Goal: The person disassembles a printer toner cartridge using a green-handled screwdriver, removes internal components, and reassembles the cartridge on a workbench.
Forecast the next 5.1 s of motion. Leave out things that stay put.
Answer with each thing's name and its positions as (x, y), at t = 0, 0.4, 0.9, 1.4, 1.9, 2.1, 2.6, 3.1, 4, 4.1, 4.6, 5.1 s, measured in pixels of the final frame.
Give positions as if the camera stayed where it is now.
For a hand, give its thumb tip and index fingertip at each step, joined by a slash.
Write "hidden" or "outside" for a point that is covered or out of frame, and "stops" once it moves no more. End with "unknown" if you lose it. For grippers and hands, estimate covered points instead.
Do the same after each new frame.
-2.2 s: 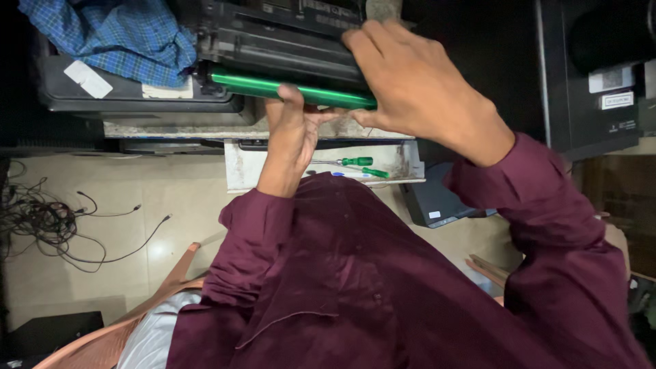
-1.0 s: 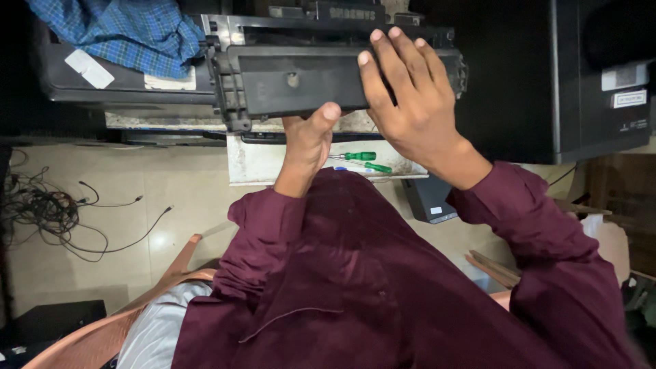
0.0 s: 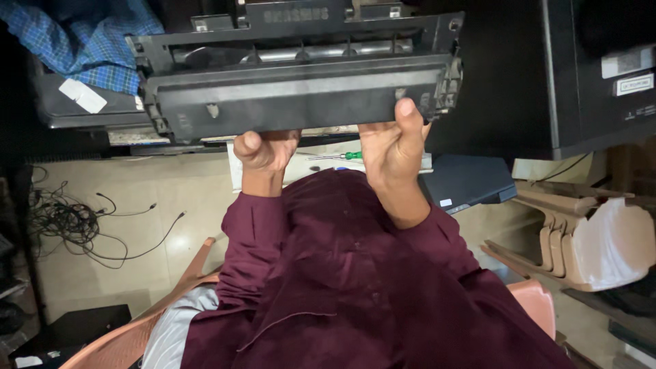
black toner cartridge: (299, 78) (324, 63) (338, 61) (349, 67) (357, 92) (344, 98) (351, 119) (351, 121) (328, 97) stops
left hand: (255, 136)/(266, 95) (238, 98)/(247, 75) (269, 89)/(252, 77) (278, 109)/(258, 80) (266, 102)/(233, 73) (267, 108)/(248, 87) (289, 118)/(269, 92) (278, 128)/(254, 89) (295, 111)/(258, 84) (297, 111)/(267, 90) (296, 114)/(256, 89) (275, 126)/(262, 92)
right hand: (406, 106)/(404, 75) (422, 95)/(406, 71) (427, 85)/(411, 64) (438, 91)/(421, 64) (434, 106)/(421, 76) (429, 104)/(412, 81) (427, 119)/(429, 104) (431, 126)/(437, 85) (375, 100)/(382, 89) (375, 103)/(382, 95) (372, 113)/(385, 106) (390, 99)/(396, 94)

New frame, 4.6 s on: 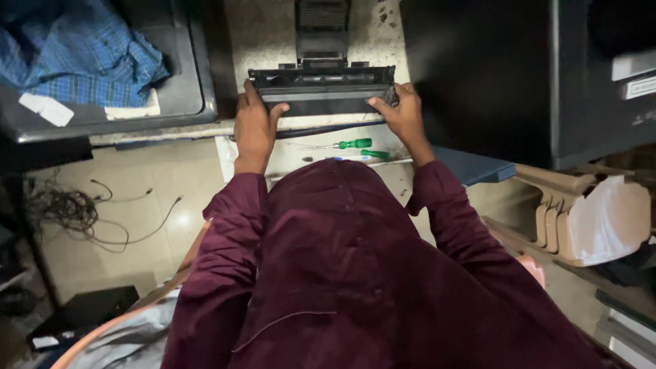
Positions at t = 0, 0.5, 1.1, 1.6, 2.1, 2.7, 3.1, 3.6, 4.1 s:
black toner cartridge: (322, 90) (323, 87) (321, 77) stops
large green-handled screwdriver: (340, 145) (340, 145) (337, 141) (327, 151) (304, 152) (294, 140) (290, 139) (290, 142) (290, 145)
small metal screw: hidden hidden hidden hidden hidden hidden hidden (311, 110) (303, 123)
left hand: (289, 106)/(245, 80) (266, 121)/(250, 84) (267, 135)/(260, 111) (309, 155)/(310, 138) (288, 141)/(292, 144) (281, 130)/(284, 136) (276, 129)/(283, 135) (308, 118)/(305, 109) (300, 120)/(301, 121)
right hand: (371, 103)/(385, 94) (390, 88)/(396, 81) (353, 144)/(346, 139) (338, 161)/(337, 149) (377, 45)/(378, 36) (385, 1)/outside outside (315, 113)/(315, 105) (308, 131)/(305, 124)

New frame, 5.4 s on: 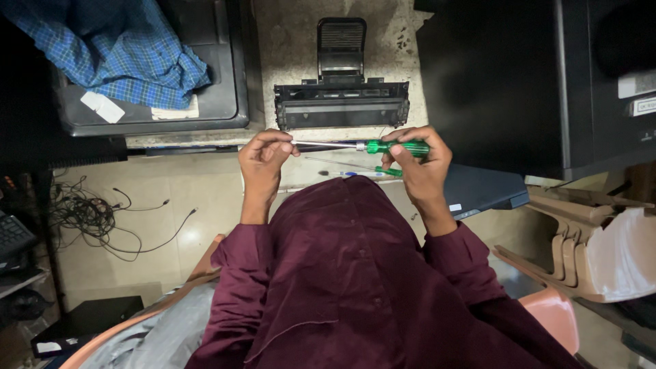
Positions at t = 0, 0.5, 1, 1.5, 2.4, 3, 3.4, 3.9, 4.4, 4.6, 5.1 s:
large green-handled screwdriver: (366, 147) (366, 146) (378, 141) (421, 147) (432, 147) (430, 144) (429, 142) (422, 122) stops
small metal screw: (292, 142) (295, 142) (314, 128) (356, 122) (402, 124) (403, 124) (403, 124) hidden hidden hidden hidden
left hand: (290, 145)/(289, 138) (294, 146)/(292, 139) (316, 134)/(313, 125) (354, 126)/(353, 116) (365, 123)/(352, 74) stops
right hand: (393, 146)/(400, 141) (395, 144)/(401, 140) (406, 142)/(407, 141) (449, 153)/(453, 151) (441, 156)/(459, 155) (438, 152)/(455, 151) (436, 149)/(452, 148) (427, 125)/(437, 109) (422, 133)/(428, 119) (413, 126)/(430, 119) (418, 127)/(427, 115)

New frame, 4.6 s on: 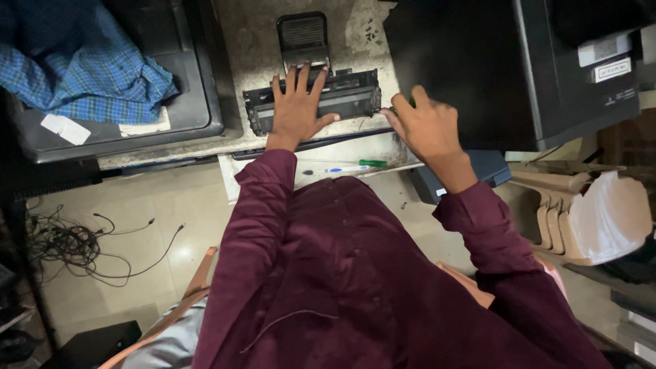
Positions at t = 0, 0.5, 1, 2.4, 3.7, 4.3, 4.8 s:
large green-handled screwdriver: (392, 110) (392, 107) (393, 111) (402, 103) (401, 106) (400, 106) (406, 104)
right hand: (384, 113)/(400, 105) (389, 114)/(396, 101) (396, 121)/(395, 105) (407, 113)/(402, 94) (403, 106)/(411, 95) (401, 108)/(410, 95) (412, 105)/(411, 94)

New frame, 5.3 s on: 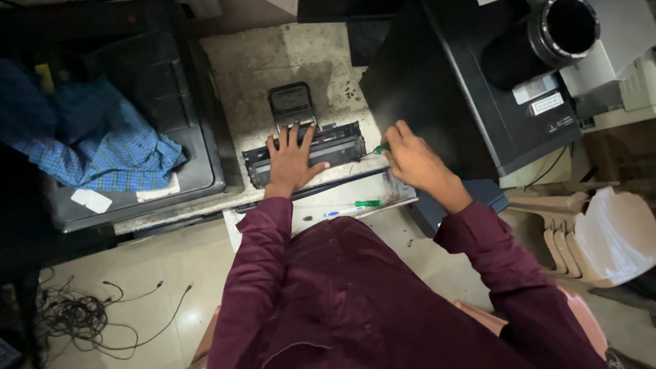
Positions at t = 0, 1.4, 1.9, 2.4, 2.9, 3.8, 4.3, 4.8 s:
large green-handled screwdriver: (379, 150) (370, 153) (372, 156) (381, 158) (398, 174) (356, 169) (344, 170) (278, 171)
left hand: (328, 165)/(311, 125) (327, 166)/(309, 126) (309, 176)/(309, 126) (310, 177)/(311, 129) (311, 174)/(310, 125) (323, 192)/(320, 187) (322, 194)/(319, 192) (283, 174)/(287, 183)
right hand: (383, 152)/(388, 141) (371, 154)/(374, 143) (387, 163)/(386, 154) (391, 168)/(397, 163) (402, 186)/(413, 178) (338, 178)/(338, 185) (330, 178)/(332, 183) (341, 126)/(336, 125)

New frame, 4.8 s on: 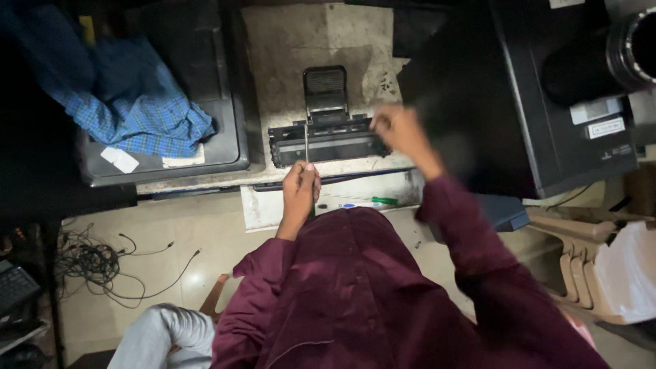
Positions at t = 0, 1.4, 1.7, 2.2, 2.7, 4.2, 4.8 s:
large green-handled screwdriver: (308, 162) (320, 174) (307, 182) (339, 174) (364, 164) (361, 162) (349, 159)
small metal screw: hidden (340, 164) (329, 173) (252, 154) (288, 167) (289, 163) (293, 184)
left hand: (313, 166)/(315, 176) (339, 170)/(334, 162) (324, 171)/(324, 169) (250, 152)/(248, 153) (277, 159)/(275, 150) (288, 164)/(288, 158) (302, 182)/(303, 173)
right hand: (379, 123)/(374, 121) (343, 166)/(344, 162) (341, 179)/(338, 169) (373, 170)/(371, 161) (403, 161)/(405, 154) (391, 164)/(398, 149) (376, 139)/(374, 129)

